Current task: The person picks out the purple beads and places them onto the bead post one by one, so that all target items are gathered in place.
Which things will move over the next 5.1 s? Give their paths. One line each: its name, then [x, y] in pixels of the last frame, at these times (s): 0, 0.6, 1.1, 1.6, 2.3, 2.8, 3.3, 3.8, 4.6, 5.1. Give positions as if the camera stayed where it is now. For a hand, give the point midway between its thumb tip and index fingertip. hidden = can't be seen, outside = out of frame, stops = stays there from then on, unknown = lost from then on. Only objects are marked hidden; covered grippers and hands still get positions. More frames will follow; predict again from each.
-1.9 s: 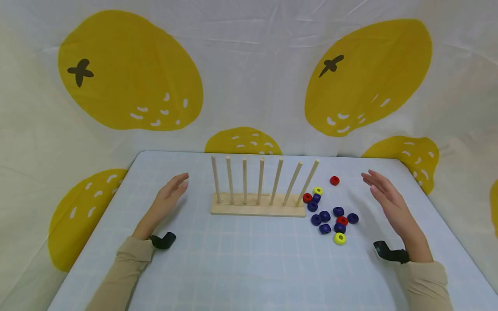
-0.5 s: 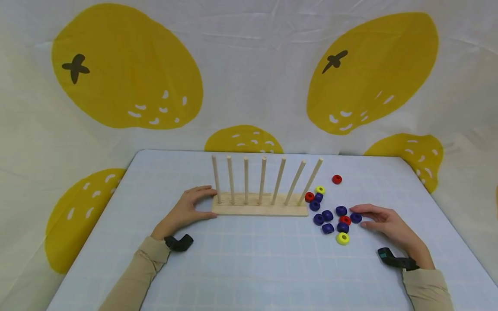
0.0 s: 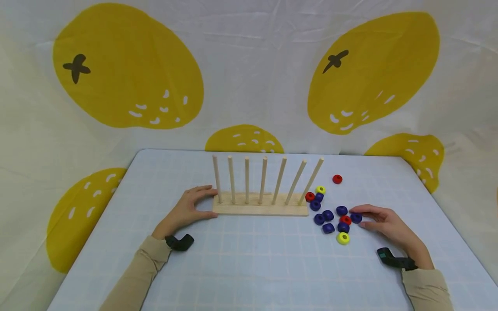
purple bead: [356, 218] [356, 217] [356, 214] [358, 209] [357, 197] [356, 189] [352, 178] [349, 167] [336, 149] [320, 141]
right hand: [357, 218] [356, 217] [356, 215] [359, 209] [358, 197] [357, 189] [353, 178] [351, 166] [337, 148] [321, 140]

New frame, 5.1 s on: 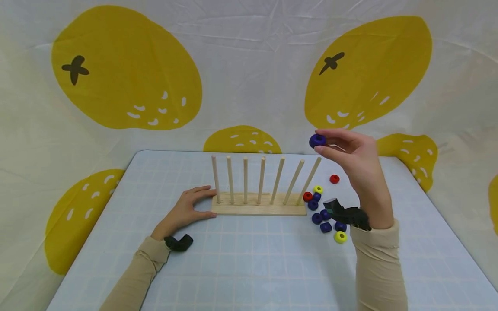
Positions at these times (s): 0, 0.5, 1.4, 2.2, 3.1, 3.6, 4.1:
purple bead: [317, 141] [294, 138] [247, 139] [222, 139] [214, 152] [214, 156] [219, 201]
right hand: [318, 141] [293, 138] [244, 139] [220, 138] [211, 153] stops

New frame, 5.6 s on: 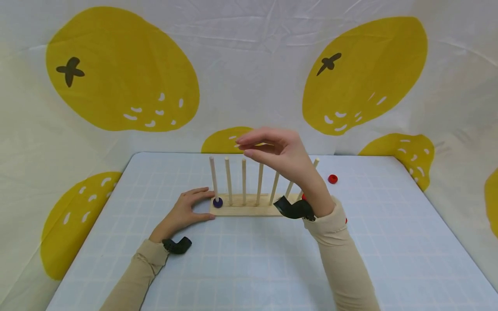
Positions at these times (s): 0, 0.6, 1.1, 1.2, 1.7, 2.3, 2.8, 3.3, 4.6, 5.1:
right hand: [243, 150] [279, 164] [318, 163] [325, 162] [347, 163] [345, 185] [337, 204] [335, 209] [337, 209] [344, 210]

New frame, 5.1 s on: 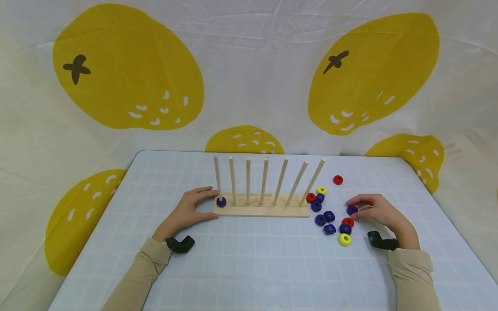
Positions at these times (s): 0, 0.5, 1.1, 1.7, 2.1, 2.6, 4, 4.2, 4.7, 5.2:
purple bead: [352, 210] [352, 207] [350, 205] [346, 201] [343, 196] [341, 192] [344, 174] [342, 170] [338, 157] [329, 150]
right hand: [349, 211] [349, 209] [347, 207] [343, 202] [340, 197] [338, 192] [343, 173] [343, 169] [339, 158] [328, 150]

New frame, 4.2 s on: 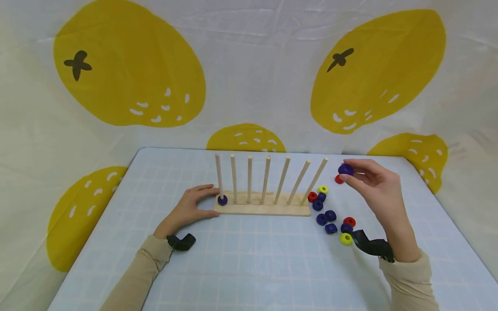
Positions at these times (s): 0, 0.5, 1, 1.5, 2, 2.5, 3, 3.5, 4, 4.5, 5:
purple bead: [345, 170] [342, 157] [333, 150] [317, 143] [292, 138] [267, 135] [249, 133] [232, 138] [221, 146] [218, 151] [218, 157]
right hand: [346, 169] [342, 158] [331, 150] [313, 142] [288, 137] [262, 134] [243, 134] [228, 139] [218, 146] [215, 151] [212, 158]

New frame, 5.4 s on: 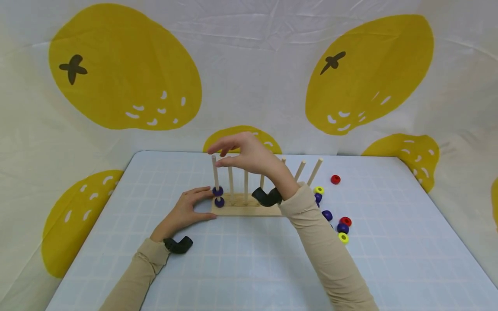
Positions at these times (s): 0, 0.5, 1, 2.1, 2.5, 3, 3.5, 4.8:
right hand: [209, 159] [211, 154] [218, 145] [275, 162] [304, 166] [338, 168] [327, 177] [319, 190]

